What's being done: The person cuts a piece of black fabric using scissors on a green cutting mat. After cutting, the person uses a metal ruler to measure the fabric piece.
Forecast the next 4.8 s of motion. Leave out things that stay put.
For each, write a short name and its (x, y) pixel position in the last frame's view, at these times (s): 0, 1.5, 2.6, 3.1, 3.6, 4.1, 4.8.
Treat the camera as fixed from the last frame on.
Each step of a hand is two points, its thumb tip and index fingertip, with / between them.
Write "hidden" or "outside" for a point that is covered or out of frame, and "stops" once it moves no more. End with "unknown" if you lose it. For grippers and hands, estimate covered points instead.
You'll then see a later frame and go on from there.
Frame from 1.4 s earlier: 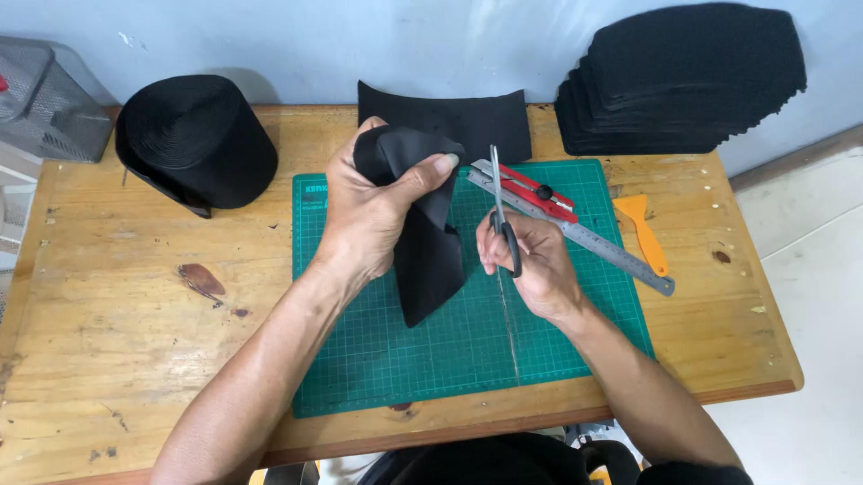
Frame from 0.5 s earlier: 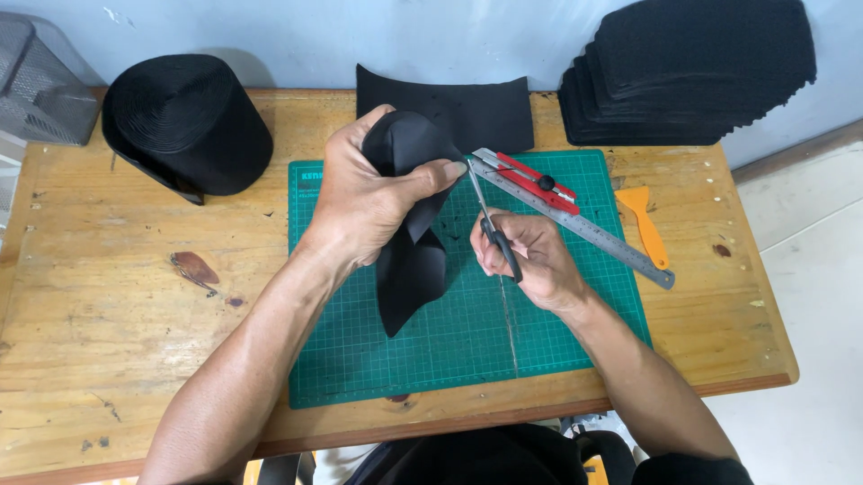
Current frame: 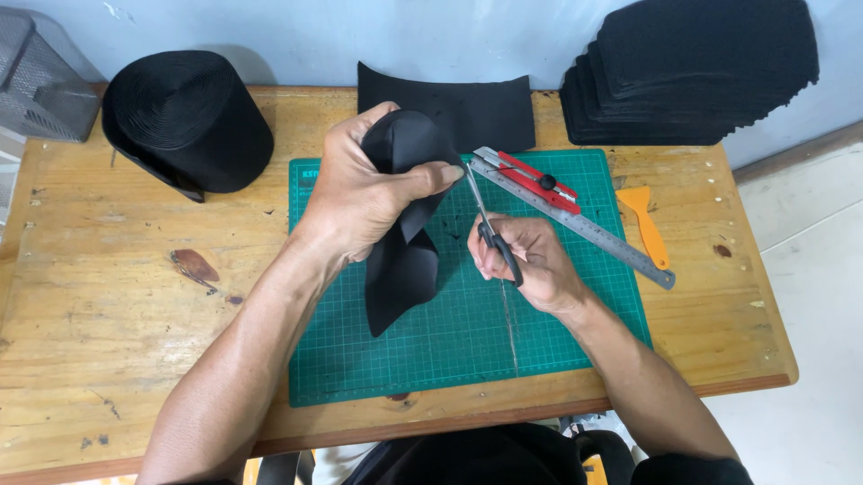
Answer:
black fabric piece: (407, 229) (404, 229) (396, 227) (404, 200) (427, 202) (439, 216) (461, 238)
black-handled scissors: (487, 222) (481, 222) (477, 227) (532, 186) (552, 178) (515, 194) (502, 203)
left hand: (450, 172)/(431, 155) (448, 170)/(429, 157) (440, 179)/(421, 161) (432, 126)/(404, 120) (447, 122)/(433, 116) (462, 134)/(445, 130) (486, 151)/(465, 153)
right hand: (479, 258)/(488, 276) (476, 256)/(478, 276) (466, 259)/(481, 281) (517, 219)/(502, 240) (542, 202)/(515, 230) (497, 220)/(495, 241) (481, 216)/(496, 242)

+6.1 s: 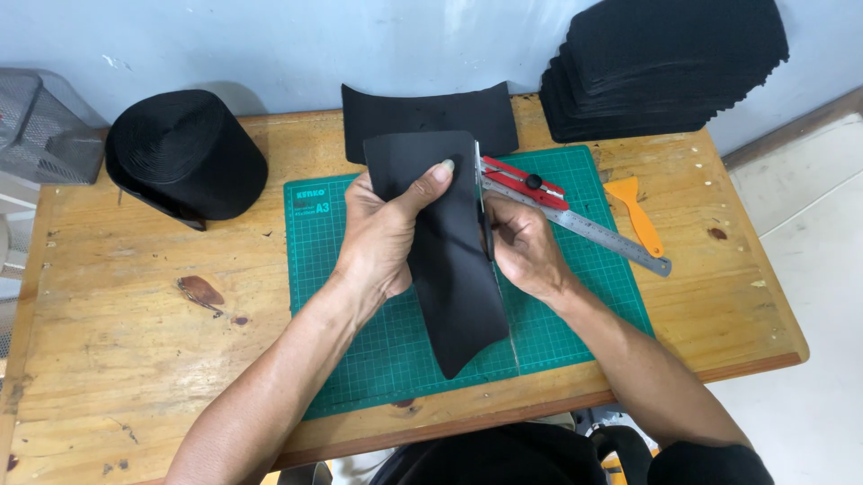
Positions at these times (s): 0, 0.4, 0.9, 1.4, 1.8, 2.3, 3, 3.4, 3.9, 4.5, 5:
black fabric piece: (448, 245) (451, 246) (452, 247) (450, 247) (439, 240) (415, 249) (379, 244) (372, 244) (368, 249) stops
black-handled scissors: (483, 206) (485, 206) (484, 206) (483, 204) (494, 191) (506, 188) (470, 227) (470, 232) (464, 234) stops
left hand: (453, 158)/(438, 161) (458, 159)/(440, 161) (461, 162)/(443, 164) (458, 159)/(441, 163) (453, 160)/(436, 159) (461, 182)/(445, 170) (429, 200)/(366, 180) (427, 191)/(358, 180) (426, 189)/(370, 179) (429, 185)/(380, 176) (428, 184)/(380, 176)
right hand: (466, 221)/(480, 245) (468, 217)/(484, 245) (465, 214)/(481, 245) (461, 218)/(480, 248) (473, 213)/(481, 238) (502, 212)/(489, 226) (467, 259)/(465, 264) (467, 265)/(465, 268) (462, 264)/(469, 273) (456, 261)/(462, 269) (468, 257)/(474, 277)

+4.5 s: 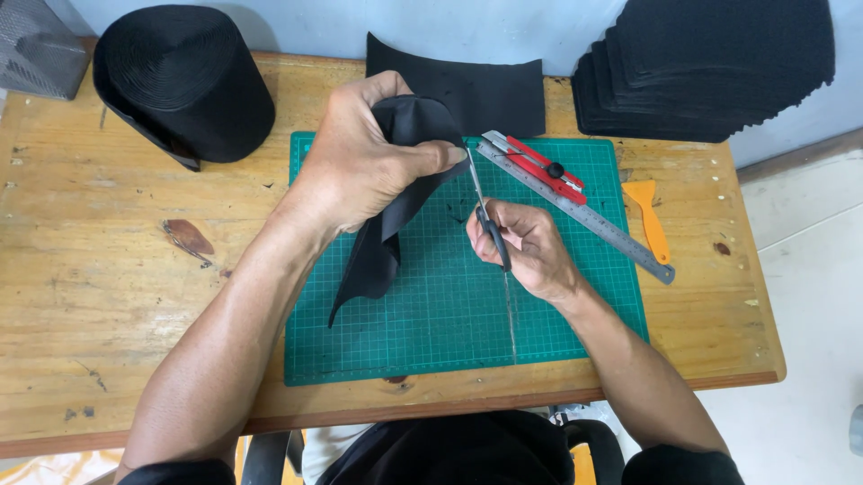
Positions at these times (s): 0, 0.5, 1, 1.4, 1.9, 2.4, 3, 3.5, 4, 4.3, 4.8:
black fabric piece: (391, 220) (389, 220) (388, 222) (389, 222) (388, 220) (408, 211) (430, 237) (427, 205) (443, 207) (451, 229) (473, 250)
black-handled scissors: (484, 210) (484, 211) (481, 209) (482, 209) (480, 209) (499, 201) (594, 150) (592, 133) (586, 133) (564, 150) (542, 165)
left hand: (464, 153)/(414, 134) (463, 152)/(414, 134) (461, 153)/(417, 133) (462, 150)/(418, 135) (461, 152)/(420, 134) (461, 133)/(410, 133) (492, 164)/(485, 139) (448, 91)/(433, 92) (454, 90)/(437, 96) (472, 138)/(442, 119) (519, 180)/(498, 154)
right hand: (474, 239)/(479, 248) (491, 236)/(490, 258) (477, 234)/(478, 249) (474, 240)/(478, 251) (472, 239)/(482, 254) (507, 227)/(496, 249) (573, 188)/(536, 166) (548, 161)/(573, 149) (545, 160)/(570, 148) (527, 178)/(558, 156) (506, 192)/(538, 175)

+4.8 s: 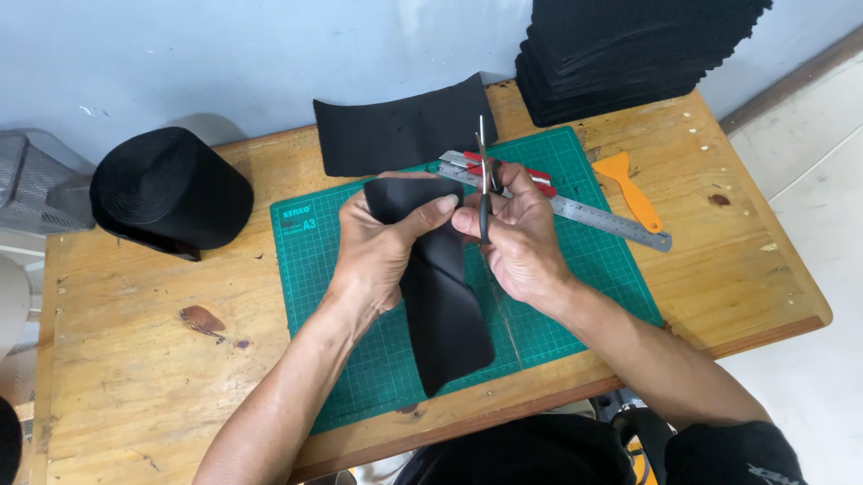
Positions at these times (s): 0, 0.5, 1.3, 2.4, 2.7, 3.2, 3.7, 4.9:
black fabric piece: (434, 276) (355, 242) (362, 270) (334, 282) (333, 280) (331, 280) (334, 278) (345, 286)
black-handled scissors: (484, 179) (483, 192) (447, 230) (443, 236) (443, 235) (444, 235) (442, 235) (435, 221)
left hand: (457, 202)/(435, 182) (355, 158)/(330, 139) (400, 193)/(377, 178) (387, 213)/(364, 193) (384, 214)/(361, 197) (384, 212)/(361, 196) (384, 212)/(363, 195) (409, 206)/(388, 217)
right hand: (456, 213)/(485, 188) (470, 231)/(467, 238) (447, 267)/(455, 273) (449, 270)/(458, 275) (449, 267)/(455, 275) (444, 264)/(464, 275) (441, 265)/(459, 277) (428, 249)/(473, 224)

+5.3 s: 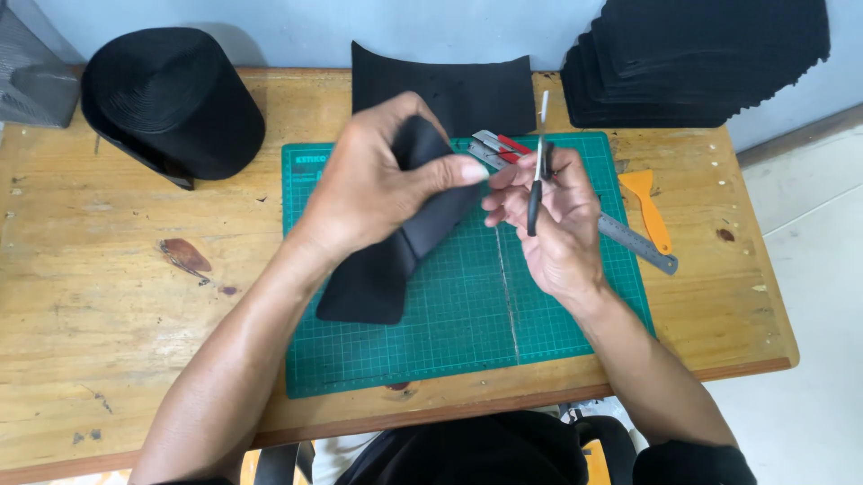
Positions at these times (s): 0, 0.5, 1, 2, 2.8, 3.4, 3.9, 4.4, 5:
black fabric piece: (411, 242) (433, 252) (366, 189) (384, 202) (378, 212) (379, 210) (378, 210) (371, 206) (363, 204)
black-handled scissors: (539, 164) (556, 155) (505, 180) (458, 178) (454, 185) (453, 185) (450, 182) (467, 172) (461, 180)
left hand: (483, 168)/(450, 151) (495, 183)/(481, 184) (403, 98)/(360, 100) (425, 124)/(387, 119) (418, 125)/(377, 120) (422, 122)/(380, 118) (420, 122)/(378, 118) (417, 125)/(380, 118) (417, 130)/(377, 114)
right hand: (512, 192)/(526, 169) (513, 187)/(550, 168) (497, 216)/(491, 232) (450, 209)/(458, 228) (444, 213)/(459, 232) (445, 214)/(456, 234) (442, 209)/(449, 232) (459, 204)/(473, 221) (461, 220)/(475, 231)

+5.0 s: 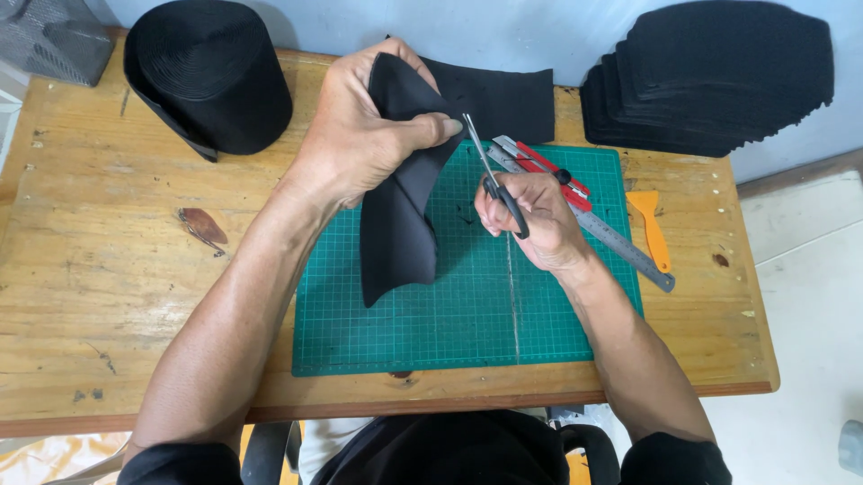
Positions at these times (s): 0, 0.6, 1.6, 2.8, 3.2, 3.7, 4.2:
black fabric piece: (401, 189) (395, 194) (390, 195) (394, 188) (404, 184) (408, 257) (431, 208)
black-handled scissors: (491, 178) (488, 183) (485, 184) (505, 152) (492, 172) (554, 138) (547, 122)
left hand: (459, 124)/(426, 104) (454, 134)/(421, 110) (452, 135)/(421, 113) (450, 121)/(415, 102) (453, 105)/(418, 97) (490, 200)/(475, 148) (444, 138)/(434, 115)
right hand: (487, 215)/(498, 227) (486, 215)/(488, 225) (476, 214)/(493, 230) (495, 183)/(502, 200) (482, 200)/(489, 223) (519, 165)/(517, 151) (517, 152)/(546, 139)

